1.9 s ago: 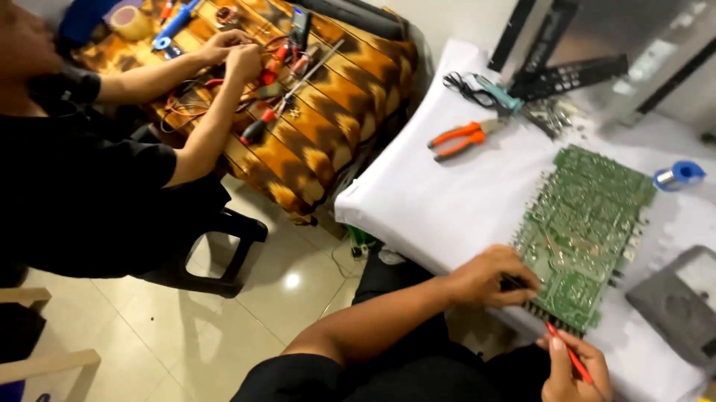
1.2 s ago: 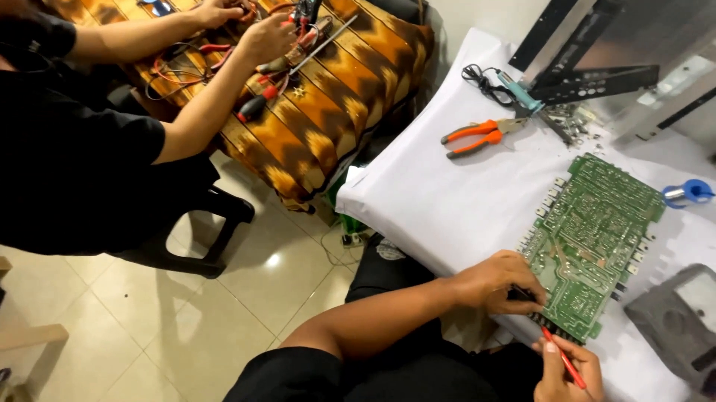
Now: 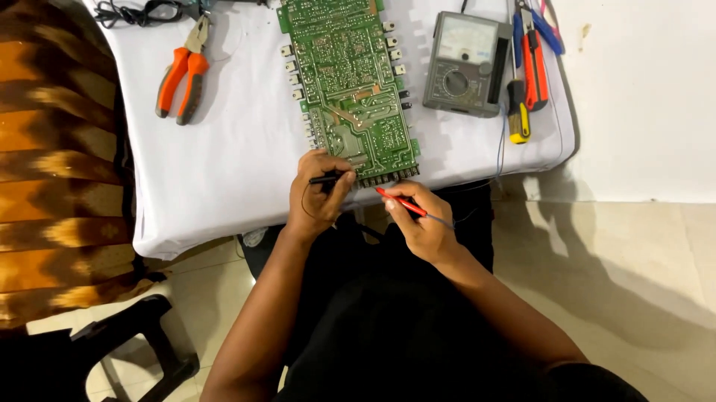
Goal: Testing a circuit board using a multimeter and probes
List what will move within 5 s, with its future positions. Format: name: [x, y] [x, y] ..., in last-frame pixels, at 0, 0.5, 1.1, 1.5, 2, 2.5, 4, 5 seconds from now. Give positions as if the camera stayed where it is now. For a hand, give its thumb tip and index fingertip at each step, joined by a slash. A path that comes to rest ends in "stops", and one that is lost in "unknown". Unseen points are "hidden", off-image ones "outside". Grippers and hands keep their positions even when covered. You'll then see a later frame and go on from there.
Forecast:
black multimeter probe: [326, 179] [325, 178] [328, 180] [328, 179] [328, 179] [332, 181] hidden [343, 187]
left hand: [353, 174]/[347, 166] [354, 174]/[347, 167] [357, 176]/[351, 169] [357, 175]/[350, 169] [360, 175]/[352, 168] [363, 177]/[355, 170] [370, 164]/[368, 162] [373, 184]/[370, 176]
right hand: [388, 200]/[388, 193] [387, 198]/[386, 190] [382, 197]/[383, 192] [383, 197]/[383, 192] [390, 198]/[389, 191] [391, 193]/[388, 188] [434, 225]/[391, 200] [401, 197]/[400, 189]

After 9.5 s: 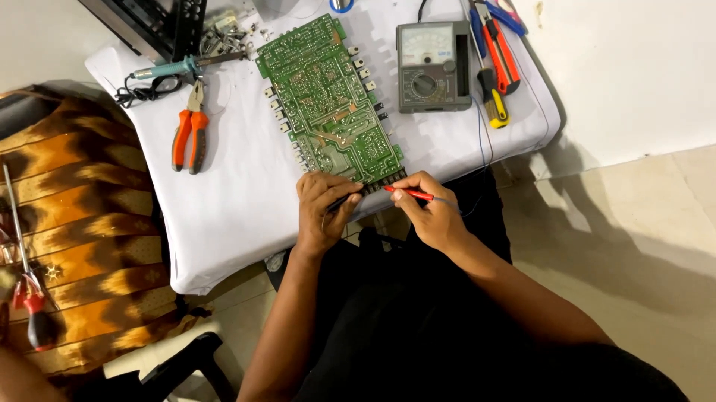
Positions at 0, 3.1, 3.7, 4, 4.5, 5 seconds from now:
red multimeter probe: [411, 193] hidden hidden [410, 132] stops
black multimeter probe: [339, 202] hidden hidden hidden [290, 177] [288, 180]
left hand: [360, 196]/[362, 186] [283, 172]/[286, 169] [287, 170]/[290, 172] [291, 177]/[294, 176] stops

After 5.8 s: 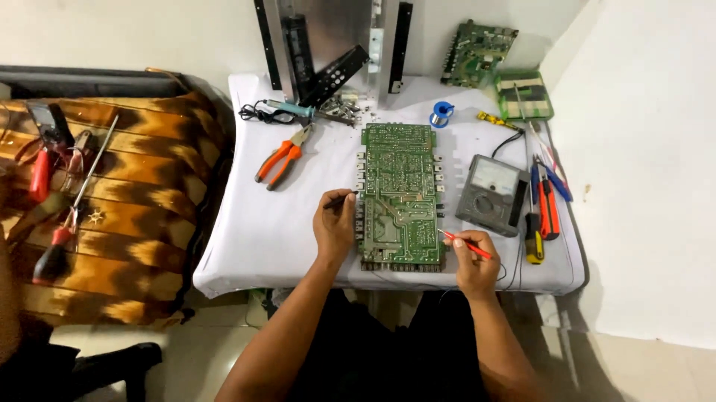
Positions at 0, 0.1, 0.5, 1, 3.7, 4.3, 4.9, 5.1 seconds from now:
red multimeter probe: [468, 246] [468, 249] [466, 248] [466, 246] [453, 221] [447, 230] [465, 221] [478, 212]
black multimeter probe: [338, 201] [339, 206] [344, 204] [342, 204] [345, 211] [352, 211] stops
left hand: [352, 195]/[349, 194] [353, 197]/[350, 196] [358, 200]/[355, 198] [355, 197]/[353, 196] [359, 205]/[361, 203] [367, 207]/[364, 202] stops
right hand: [457, 241]/[458, 237] [456, 241]/[458, 237] [454, 242]/[456, 239] [455, 242]/[457, 238] [448, 221]/[447, 215] [444, 229]/[441, 223] [465, 224]/[460, 216] [482, 214]/[474, 205]

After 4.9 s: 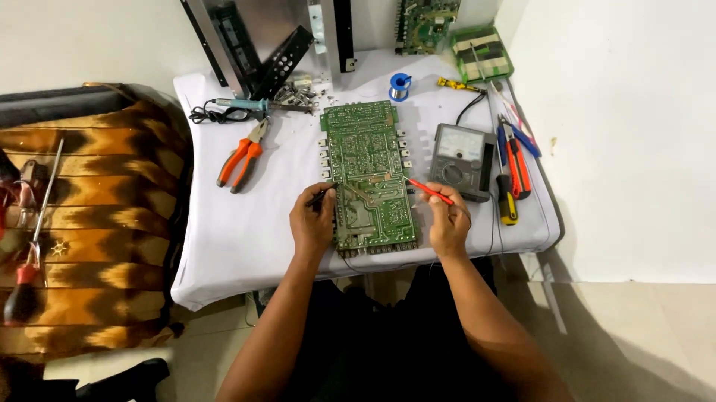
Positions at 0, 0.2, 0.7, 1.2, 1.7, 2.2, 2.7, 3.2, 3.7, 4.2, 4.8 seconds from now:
red multimeter probe: [432, 192] [442, 181] [421, 183] [426, 193] stops
right hand: [431, 195]/[426, 188] [445, 182]/[437, 175] [418, 184]/[415, 180] [419, 191]/[417, 188] stops

